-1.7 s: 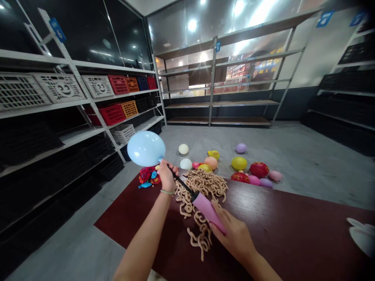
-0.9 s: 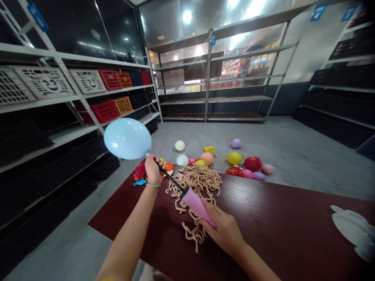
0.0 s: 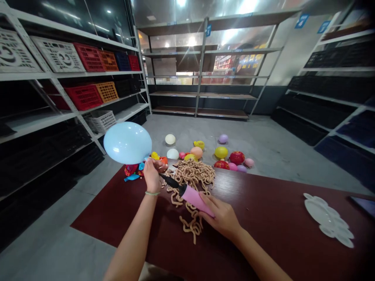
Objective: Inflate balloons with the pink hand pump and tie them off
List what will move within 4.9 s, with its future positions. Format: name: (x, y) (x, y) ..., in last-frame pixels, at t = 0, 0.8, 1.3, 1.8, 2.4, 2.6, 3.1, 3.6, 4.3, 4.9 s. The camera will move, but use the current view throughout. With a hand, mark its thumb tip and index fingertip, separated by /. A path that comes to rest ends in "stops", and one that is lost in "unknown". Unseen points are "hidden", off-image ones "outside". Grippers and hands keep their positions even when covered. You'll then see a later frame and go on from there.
light blue balloon: (128, 143) (138, 138) (161, 137) (207, 146) (224, 165) (234, 173) (236, 176) (232, 184) (231, 180) (164, 158)
pink hand pump: (193, 198) (199, 168) (199, 177) (194, 189) stops
left hand: (152, 157)/(156, 163) (162, 161)/(166, 164) (173, 166)/(173, 171) (198, 180)/(195, 188) (198, 183)/(194, 194) (199, 184)/(194, 196) (194, 182)/(191, 189) (188, 185)/(185, 182) (184, 186)/(185, 184) (143, 165)/(144, 164)
right hand: (202, 208)/(199, 191) (213, 176)/(208, 165) (212, 186)/(208, 172) (206, 178)/(190, 168) (202, 186)/(198, 178) (201, 186)/(198, 180) (204, 184)/(201, 181) (201, 184)/(198, 185) (201, 183)/(195, 183) (197, 192)/(190, 188)

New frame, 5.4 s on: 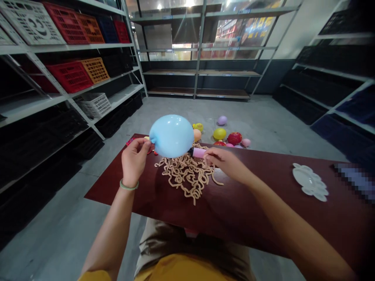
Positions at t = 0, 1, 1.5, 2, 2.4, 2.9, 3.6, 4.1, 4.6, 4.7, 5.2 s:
light blue balloon: (172, 136) (217, 168) (215, 170) (213, 178) (213, 150) (206, 127) (199, 141) (201, 144) (201, 146) (203, 145) (216, 175)
short beige cord: (207, 159) (192, 138) (193, 140) (189, 140) (188, 146) (193, 139) (202, 148) (201, 150) (201, 157) (201, 157) (195, 159)
left hand: (150, 141)/(151, 141) (192, 147)/(192, 149) (194, 147)/(194, 149) (190, 142)/(189, 147) (188, 137)/(187, 140) (190, 135)/(188, 139) (190, 151)/(197, 144) (191, 159)/(196, 157) (192, 164)/(195, 169) (196, 164)/(193, 170) (199, 163)/(193, 175)
right hand: (207, 157)/(205, 160) (199, 139)/(197, 141) (202, 138)/(201, 140) unknown

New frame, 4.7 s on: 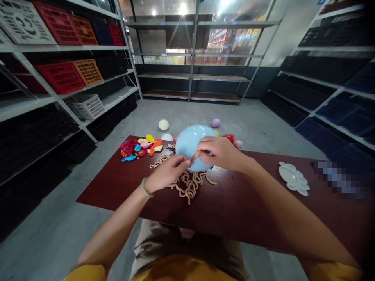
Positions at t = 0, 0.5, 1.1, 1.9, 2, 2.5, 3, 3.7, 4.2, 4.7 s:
light blue balloon: (196, 146) (209, 173) (207, 172) (196, 158) (195, 157) (196, 154) (194, 150) (192, 142) (189, 139) (191, 143)
short beige cord: (194, 157) (189, 159) (188, 154) (186, 154) (185, 156) (187, 161) (183, 155) (178, 150) (180, 153) (184, 154)
left hand: (190, 163)/(187, 170) (193, 162)/(187, 174) (185, 156)/(187, 166) (182, 153)/(183, 160) (183, 154)/(181, 160) (188, 158)/(186, 159) (188, 154)/(185, 156) (181, 148)/(181, 150) (186, 153)/(186, 154) (184, 149)/(183, 155)
right hand: (200, 152)/(206, 159) (184, 151)/(202, 158) (199, 147)/(188, 148) (196, 150)/(193, 156) (195, 155)/(194, 161) (191, 156)/(188, 155) (189, 154)/(190, 156) (190, 152)/(191, 157) (188, 154)/(190, 157) (198, 152)/(200, 157)

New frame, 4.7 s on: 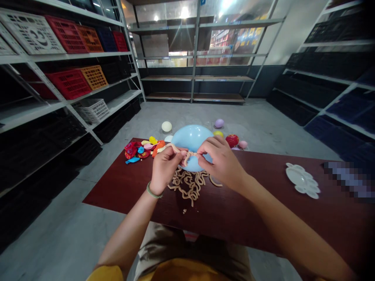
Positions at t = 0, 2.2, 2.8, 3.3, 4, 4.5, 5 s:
light blue balloon: (193, 145) (201, 132) (219, 111) (204, 141) stops
orange balloon: (159, 147) (159, 147) (159, 147) (159, 147) (157, 146) (157, 152) (185, 162)
left hand: (185, 151)/(185, 157) (198, 143)/(182, 119) (197, 120)/(199, 118) (159, 138)/(162, 137) (138, 147)/(141, 147) (144, 146)/(149, 145) (185, 161)/(188, 158)
right hand: (200, 154)/(201, 159) (219, 135)/(235, 120) (224, 120)/(221, 117) (178, 137)/(176, 136) (152, 155)/(151, 159) (163, 137)/(162, 139) (191, 145)/(189, 145)

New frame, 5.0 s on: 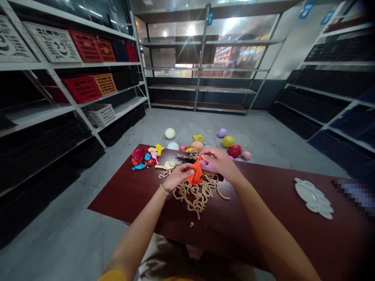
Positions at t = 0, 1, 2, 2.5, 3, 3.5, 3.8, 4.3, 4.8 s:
pink hand pump: (206, 166) (206, 166) (206, 166) (204, 166) (204, 176) (203, 177) (201, 179) (200, 181) (200, 182)
orange balloon: (195, 173) (197, 174) (182, 163) (170, 156) (161, 159) (167, 157) (168, 161) (148, 146) (174, 138)
left hand: (195, 171)/(197, 168) (197, 167)/(195, 169) (183, 158)/(187, 156) (176, 156)/(173, 150) (170, 154)/(165, 150) (177, 155)/(170, 150) (177, 155)/(179, 155) (155, 137)/(160, 143) (179, 147)/(181, 154)
right hand: (202, 155)/(200, 156) (208, 172)/(208, 171) (191, 170)/(187, 168) (210, 172)/(205, 162) (210, 184)/(203, 172) (209, 185)/(202, 173) (207, 187)/(202, 170) (205, 189)/(203, 173) (202, 191)/(201, 176)

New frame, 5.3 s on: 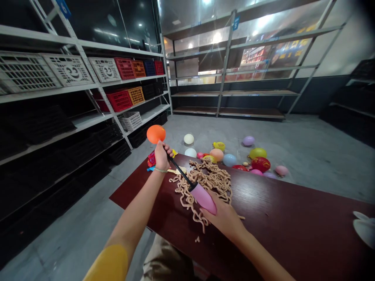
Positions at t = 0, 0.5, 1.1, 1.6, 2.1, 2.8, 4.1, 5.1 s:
pink hand pump: (202, 197) (205, 195) (209, 196) (207, 200) (214, 205) (225, 217) (203, 197) (220, 213)
orange balloon: (156, 134) (171, 141) (190, 147) (170, 146) (164, 152) (167, 152) (174, 151) (164, 149)
left hand: (163, 140)/(165, 145) (179, 149)/(180, 156) (191, 157)/(193, 163) (177, 155)/(179, 161) (177, 157)/(180, 162) (175, 157)/(178, 162) (181, 158)/(182, 164) (179, 157)/(181, 162)
right hand: (206, 207)/(205, 191) (208, 206)/(207, 189) (207, 203)/(207, 193) (216, 217)/(211, 193) (223, 218)/(218, 196) (234, 233)/(228, 208) (210, 212)/(210, 191) (229, 230)/(226, 206)

